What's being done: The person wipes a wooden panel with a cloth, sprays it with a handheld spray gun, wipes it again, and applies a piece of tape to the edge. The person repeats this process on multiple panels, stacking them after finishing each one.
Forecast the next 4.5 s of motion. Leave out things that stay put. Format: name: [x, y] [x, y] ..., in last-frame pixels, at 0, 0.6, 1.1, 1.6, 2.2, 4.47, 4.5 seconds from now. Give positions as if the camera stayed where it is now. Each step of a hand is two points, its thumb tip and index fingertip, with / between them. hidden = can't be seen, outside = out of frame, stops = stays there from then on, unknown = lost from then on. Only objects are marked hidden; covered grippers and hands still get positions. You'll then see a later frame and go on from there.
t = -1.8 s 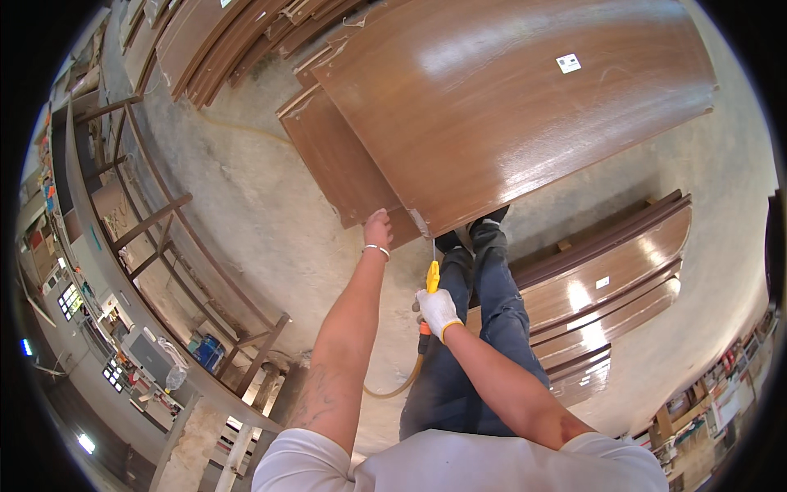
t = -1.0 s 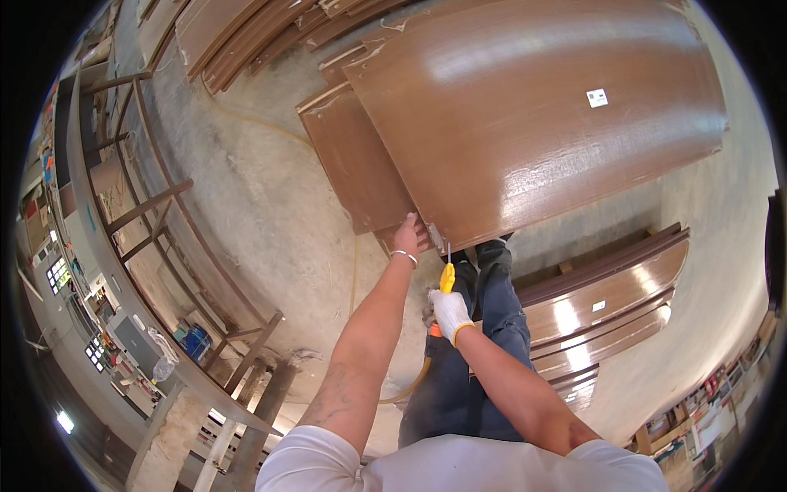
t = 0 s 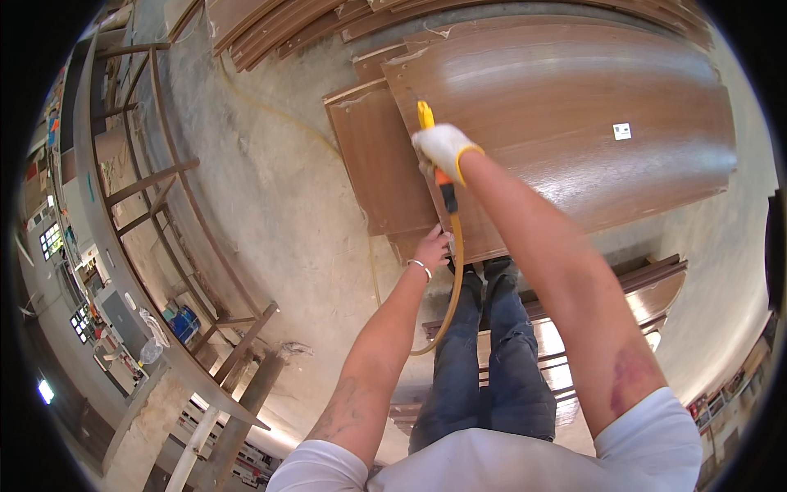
yellow air spray gun: [427, 123] [463, 181] [463, 303] [453, 296] [508, 321] [698, 99] [696, 97]
yellowish air hose: [437, 338] [445, 356] [417, 400] [414, 401] [399, 375] [678, 255] [681, 255]
left hand: [448, 232]/[445, 222] [441, 237]/[443, 230] [436, 231]/[434, 227] [439, 237]/[446, 240] [433, 237]/[428, 237] [621, 334]/[609, 331] [628, 334]/[616, 331]
right hand: [414, 138]/[420, 148] [447, 195]/[449, 212] [446, 308]/[444, 320] [443, 305]/[441, 316] [491, 319]/[484, 316] [691, 101]/[686, 105] [690, 99]/[684, 101]

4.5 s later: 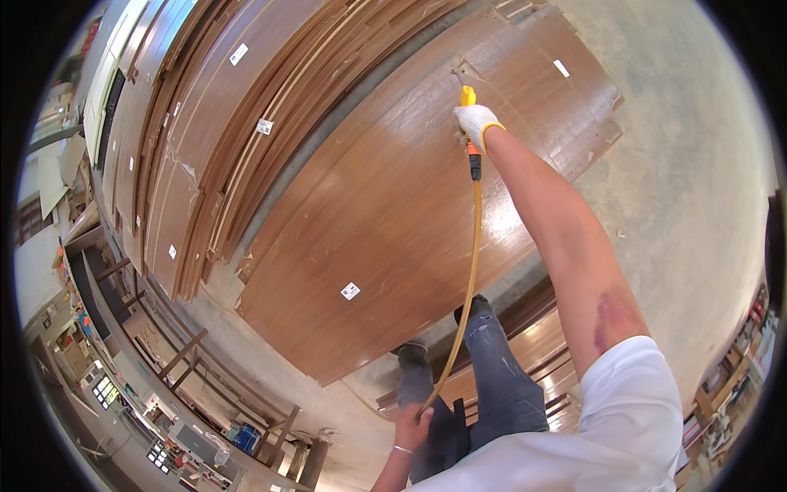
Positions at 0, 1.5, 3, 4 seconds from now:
yellow air spray gun: [469, 101] [474, 104] [562, 241] [597, 169]
yellowish air hose: [459, 338] [465, 329] [486, 370] [514, 334]
left hand: [431, 411]/[426, 407] [442, 398]/[438, 399] [441, 412]/[433, 409] [477, 380]/[473, 369]
right hand: [458, 116]/[456, 125] [468, 117]/[464, 126] [551, 243]/[544, 243] [585, 171]/[582, 180]

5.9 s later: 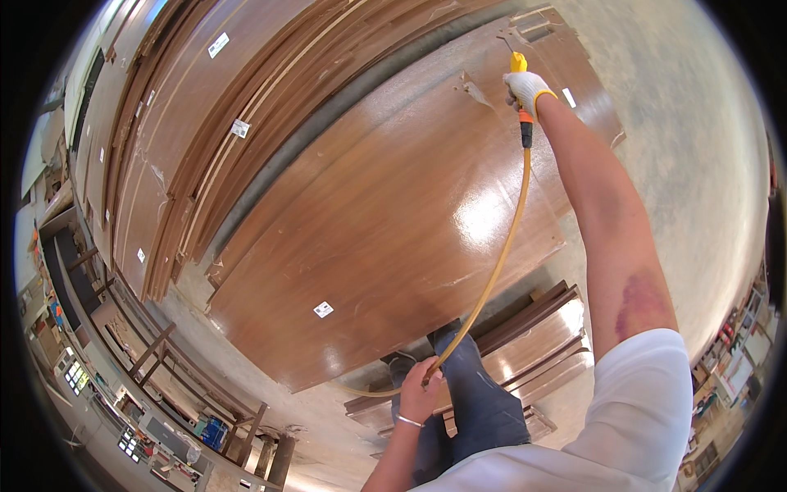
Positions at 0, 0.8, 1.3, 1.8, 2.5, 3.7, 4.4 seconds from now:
yellow air spray gun: [519, 66] [499, 101] [307, 220] [241, 277] [330, 194] [276, 348] [377, 347]
yellowish air hose: [476, 312] [491, 363] [416, 406] [350, 421] [403, 408] [355, 456] [367, 446]
left hand: [440, 374]/[437, 359] [454, 401]/[454, 393] [403, 438]/[408, 431] [361, 447]/[361, 441] [389, 438]/[390, 429] [357, 453]/[356, 445] [347, 426]/[346, 418]
right hand: [502, 76]/[508, 84] [490, 117]/[493, 124] [307, 234]/[324, 234] [246, 289]/[256, 279] [328, 210]/[344, 204] [279, 355]/[285, 355] [369, 346]/[370, 352]

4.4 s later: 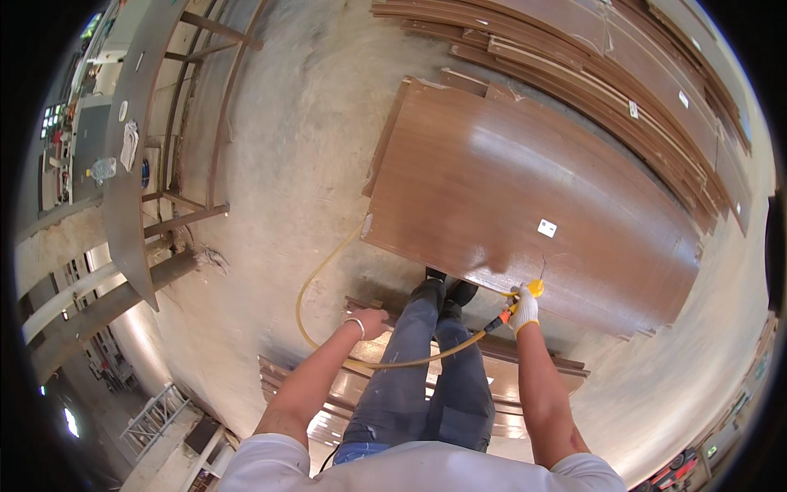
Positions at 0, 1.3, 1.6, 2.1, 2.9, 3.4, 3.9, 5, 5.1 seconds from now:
yellow air spray gun: [531, 290] [391, 186] [377, 201] [377, 186] [374, 182] [373, 176] [372, 177] [365, 174] [364, 175]
yellowish air hose: [375, 365] [252, 224] [241, 220] [242, 186] [246, 178] stops
left hand: [387, 328]/[384, 319] [367, 134]/[359, 136] [427, 96]/[431, 89] [429, 89]/[431, 87] [424, 89]/[428, 88] [430, 92]/[431, 86] [428, 81]/[426, 78] [416, 84]/[416, 80] [413, 83]/[413, 78]
right hand: [522, 283]/[514, 288] [375, 181]/[370, 184] [365, 194]/[359, 196] [363, 179]/[355, 181] [361, 175]/[355, 178] [360, 170]/[350, 172] [359, 174]/[349, 174] [348, 167]/[341, 174] [347, 168]/[341, 174]

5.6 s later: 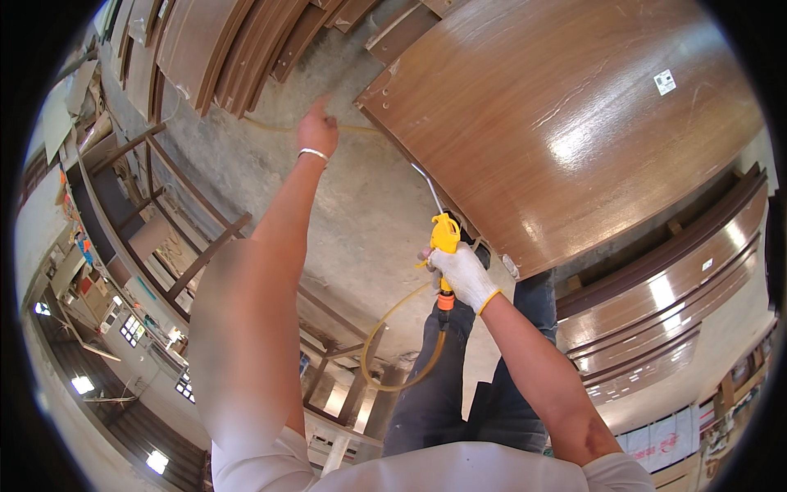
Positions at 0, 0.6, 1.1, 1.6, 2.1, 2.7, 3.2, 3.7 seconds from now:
yellow air spray gun: [445, 235] [459, 243] [456, 242] [455, 243] [452, 308] [417, 335] [444, 350] [531, 352]
yellowish air hose: [370, 383] [370, 376] [369, 376] [367, 376] [353, 395] [360, 399] [394, 386] [427, 384]
left hand: [332, 119]/[332, 108] [372, 94]/[369, 94] [342, 94]/[342, 92] [364, 101]/[361, 99] [332, 93]/[321, 97] [386, 218]/[386, 218] [446, 241]/[448, 243] [505, 259]/[488, 256]
right hand: [433, 254]/[428, 255] [441, 259]/[439, 264] [440, 261]/[434, 261] [437, 261]/[432, 263] [435, 320]/[429, 320] [401, 348]/[401, 348] [429, 364]/[427, 364] [515, 363]/[507, 360]

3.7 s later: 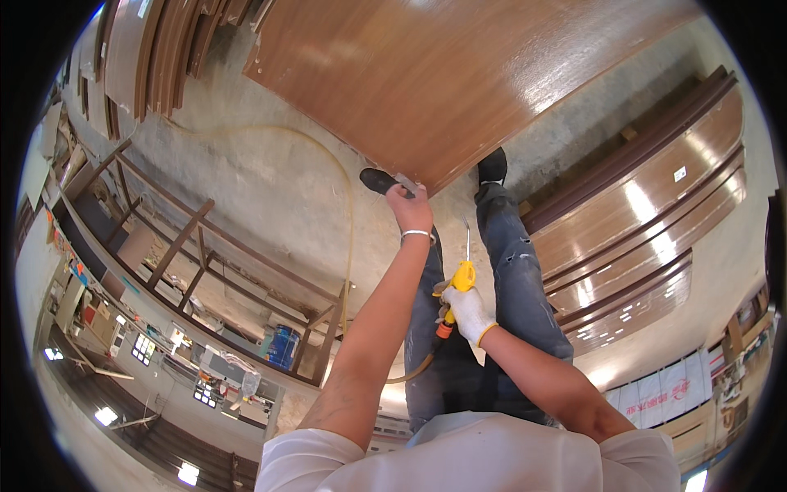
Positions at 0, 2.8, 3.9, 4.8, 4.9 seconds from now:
yellow air spray gun: [462, 279] [489, 160] [392, 207] [326, 219] [321, 217]
yellowish air hose: [350, 320] [453, 344] [347, 345] [321, 312] [312, 327]
left hand: [420, 185]/[403, 185] [418, 300]/[414, 311] [395, 300]/[398, 294] [341, 287]/[339, 277] [330, 291]/[324, 282]
right hand: [445, 293]/[437, 290] [477, 178]/[476, 183] [388, 243]/[388, 228] [417, 265]/[413, 262] [416, 268]/[411, 263]

